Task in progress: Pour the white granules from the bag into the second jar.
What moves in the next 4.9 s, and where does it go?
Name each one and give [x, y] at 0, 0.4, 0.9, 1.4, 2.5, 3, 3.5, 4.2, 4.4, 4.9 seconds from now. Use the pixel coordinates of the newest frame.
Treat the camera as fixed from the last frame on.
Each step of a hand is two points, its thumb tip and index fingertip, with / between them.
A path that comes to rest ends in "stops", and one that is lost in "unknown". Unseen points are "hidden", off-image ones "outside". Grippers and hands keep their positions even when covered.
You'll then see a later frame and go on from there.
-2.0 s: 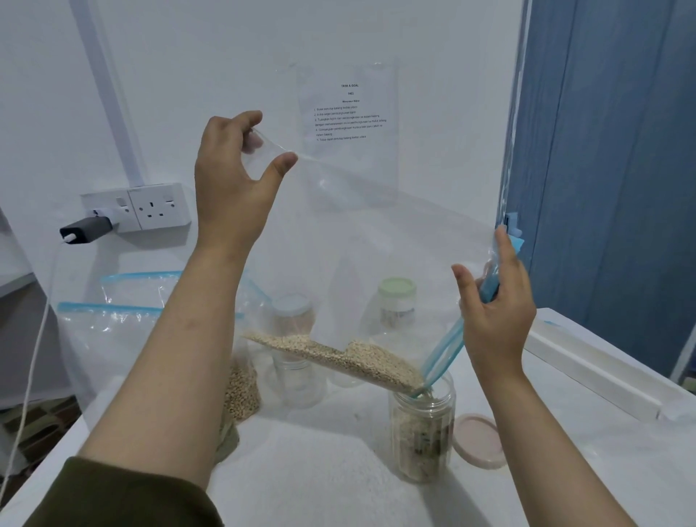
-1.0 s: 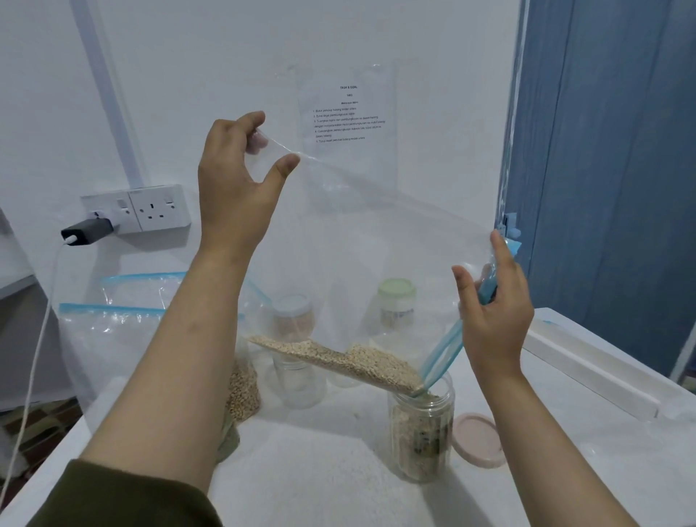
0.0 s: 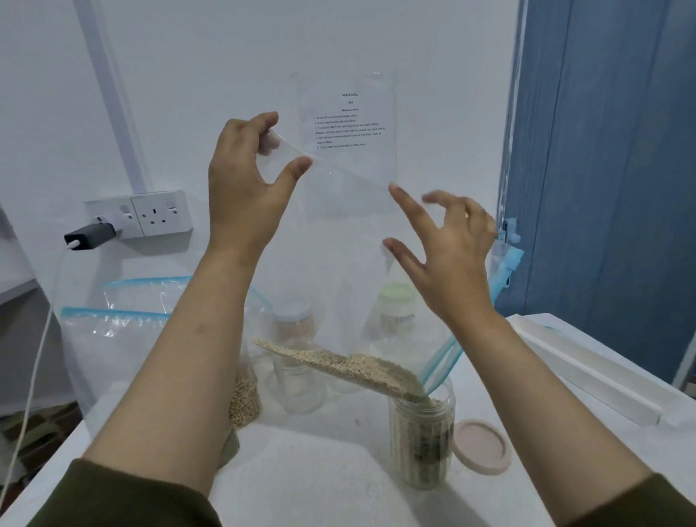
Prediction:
clear zip bag with blue seal: [364, 269] [360, 268] [353, 273] [343, 272] [347, 274] [350, 271] [357, 273] [372, 274] [378, 271] [385, 267]
left hand: [307, 156]/[275, 120] [304, 156]/[274, 121] [268, 178]/[252, 127] [257, 219]/[238, 176] [280, 301]/[210, 288] [288, 301]/[209, 289] [292, 299]/[216, 283] [286, 292]/[233, 262] [286, 290]/[239, 257] [290, 280]/[245, 247]
right hand: [391, 232]/[399, 187] [397, 226]/[398, 186] [396, 229]/[392, 192] [405, 228]/[409, 192] [407, 229]/[414, 188] [412, 228]/[420, 188] [421, 233]/[431, 193] [444, 236]/[455, 200] [455, 237]/[465, 205] [463, 237]/[470, 207]

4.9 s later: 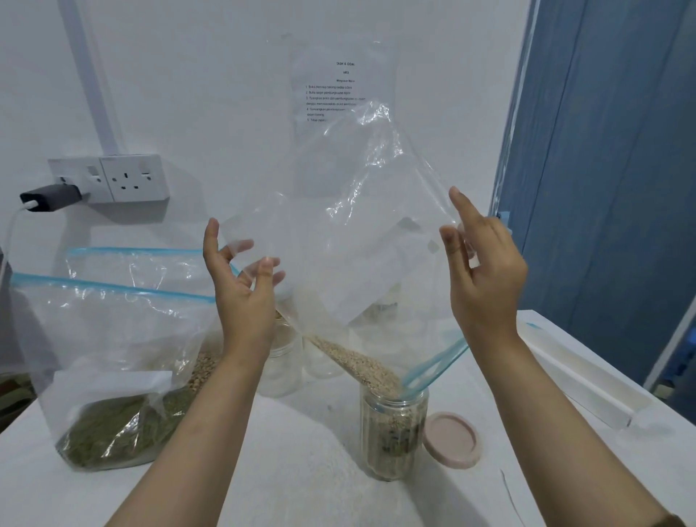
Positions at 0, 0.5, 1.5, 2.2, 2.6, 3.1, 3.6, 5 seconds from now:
clear zip bag with blue seal: [364, 252] [371, 244] [378, 237] [392, 230] [400, 227] [403, 226] [417, 233] [434, 239]
left hand: [263, 259]/[214, 219] [269, 250]/[223, 207] [280, 230]/[238, 183] [296, 220]/[257, 165] [306, 213]/[272, 153] [306, 211]/[276, 149] [315, 210]/[286, 155] [388, 362]/[371, 312]
right hand: [450, 225]/[461, 192] [463, 226]/[472, 194] [483, 237]/[493, 205] [506, 250]/[514, 223] [519, 250]/[525, 223] [521, 249]/[525, 222] [521, 250]/[522, 222] [533, 258]/[537, 230]

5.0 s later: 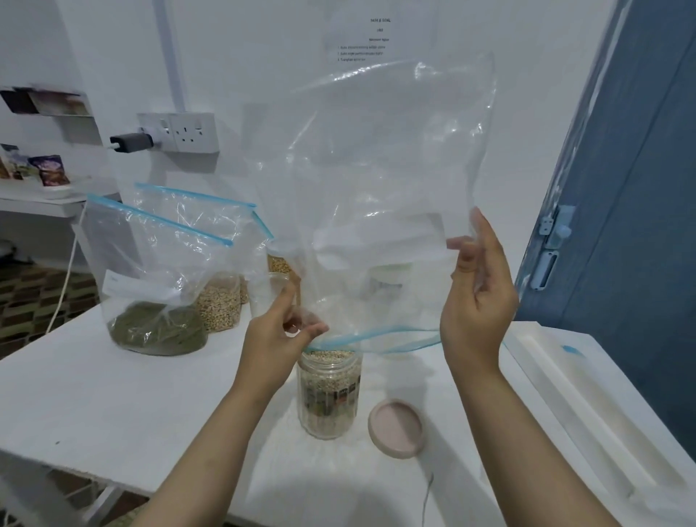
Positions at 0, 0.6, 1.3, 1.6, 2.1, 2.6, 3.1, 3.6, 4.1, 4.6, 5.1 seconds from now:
clear zip bag with blue seal: [372, 206] [371, 201] [375, 207] [370, 206] [376, 209] [370, 204] [368, 205] [371, 204] [374, 205] [414, 280] [461, 372]
left hand: [322, 324]/[302, 270] [310, 320]/[306, 265] [318, 337]/[304, 264] [309, 333]/[306, 270] [313, 332]/[307, 275] [314, 331]/[308, 275] [318, 339]/[315, 288] [328, 339]/[325, 286] [325, 332]/[326, 289] [318, 302]/[329, 280] [364, 293]/[369, 268]
right hand: [477, 244]/[487, 211] [471, 239]/[482, 205] [470, 241]/[478, 209] [465, 240]/[474, 206] [461, 243]/[475, 210] [465, 242]/[482, 210] [467, 242]/[482, 209] [468, 242]/[483, 208] [470, 243]/[484, 208] [485, 282]/[501, 239] [566, 365]/[554, 353]

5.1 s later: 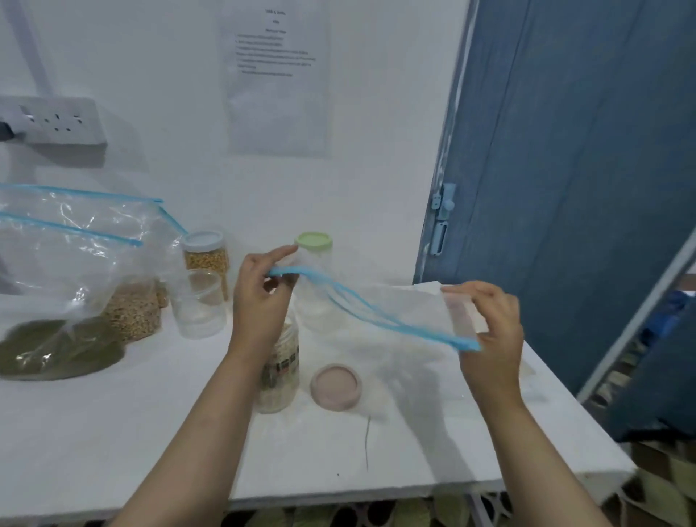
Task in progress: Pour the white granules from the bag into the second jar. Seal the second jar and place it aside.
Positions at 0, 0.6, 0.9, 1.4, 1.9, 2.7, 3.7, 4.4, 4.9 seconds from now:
clear zip bag with blue seal: [381, 315] [434, 377] [420, 387] [443, 373] [445, 383] [441, 359] [446, 357] stops
clear labeled jar of white granules: [278, 372] [278, 372] [278, 372] [278, 372] [278, 372] [278, 372] [278, 372] [277, 360] [269, 359]
pink round lid: [336, 387] [336, 387] [336, 387] [336, 387] [336, 387] [336, 387] hidden [332, 340] [276, 307]
long white box: [457, 315] [457, 315] [469, 323] [504, 307] [488, 314] [476, 333] [488, 343] stops
left hand: [295, 269]/[296, 245] [389, 299]/[375, 269] [380, 304]/[372, 269] [412, 289]/[397, 251] [430, 339]/[398, 310] [444, 348]/[424, 332] [395, 308]/[386, 292] [266, 311]/[260, 289] [242, 295]/[260, 287]
right hand: [452, 297]/[443, 289] [497, 289]/[483, 296] [461, 352]/[471, 319] [498, 324]/[522, 299] [486, 328]/[507, 305] [487, 346]/[483, 322] [423, 335]/[410, 320] [319, 344]/[338, 321] [275, 309]/[294, 278]

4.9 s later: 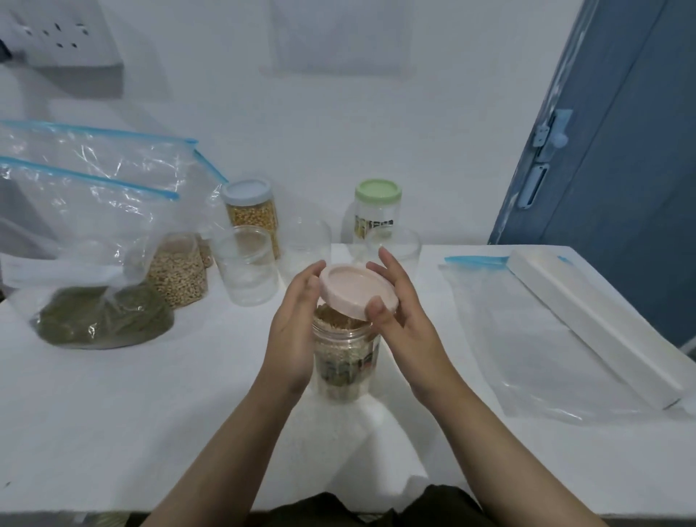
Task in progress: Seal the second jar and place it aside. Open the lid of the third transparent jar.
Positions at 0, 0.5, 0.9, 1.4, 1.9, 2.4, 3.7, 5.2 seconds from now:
clear labeled jar of white granules: [346, 353] [345, 357] [345, 357] [343, 360] [345, 359] [346, 359] [312, 158] [312, 215]
pink round lid: [359, 291] [343, 302] [344, 304] [344, 306] [344, 305] [344, 305] [308, 115] [311, 189]
left hand: [315, 275]/[331, 259] [317, 299]/[321, 275] [312, 302]/[317, 276] [324, 305]/[318, 274] [327, 313]/[321, 280] [324, 298]/[322, 284] [286, 117]/[292, 103] [362, 183]/[361, 177]
right hand: [365, 299]/[378, 249] [368, 290]/[354, 275] [366, 296]/[357, 281] [381, 286]/[366, 286] [380, 286]/[362, 281] [374, 286]/[361, 279] [330, 115]/[324, 105] [391, 179]/[391, 182]

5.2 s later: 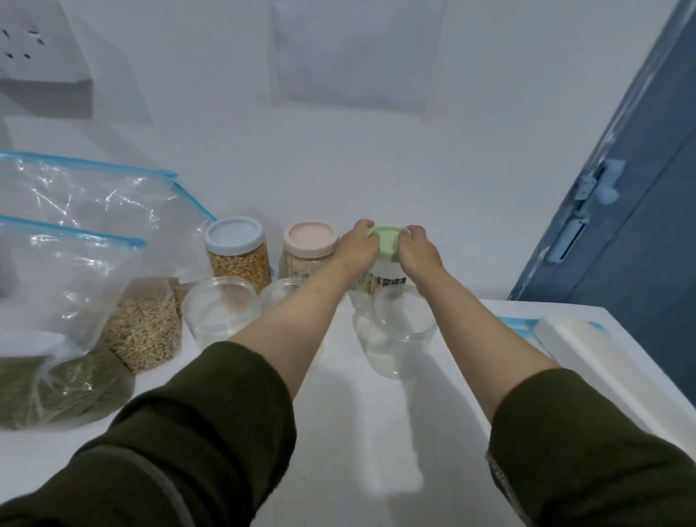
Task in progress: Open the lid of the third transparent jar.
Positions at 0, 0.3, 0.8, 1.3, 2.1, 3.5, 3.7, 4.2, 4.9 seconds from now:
empty clear labeled jar: [383, 276] [389, 260] [351, 433] outside outside outside outside outside outside
green round lid: [387, 240] [396, 212] [357, 336] [316, 507] outside outside outside outside [414, 475]
left hand: [372, 233]/[371, 222] [371, 206]/[375, 187] [307, 293]/[329, 264] [282, 455]/[304, 430] outside/[293, 460] outside/[274, 467] outside/[276, 460] outside/[271, 478] outside/[280, 437]
right hand: [407, 230]/[405, 230] [423, 209]/[417, 187] [403, 314]/[375, 288] [346, 484]/[332, 446] outside/[380, 449] outside/[380, 436] outside/[368, 449] outside/[373, 467] [414, 509]/[439, 389]

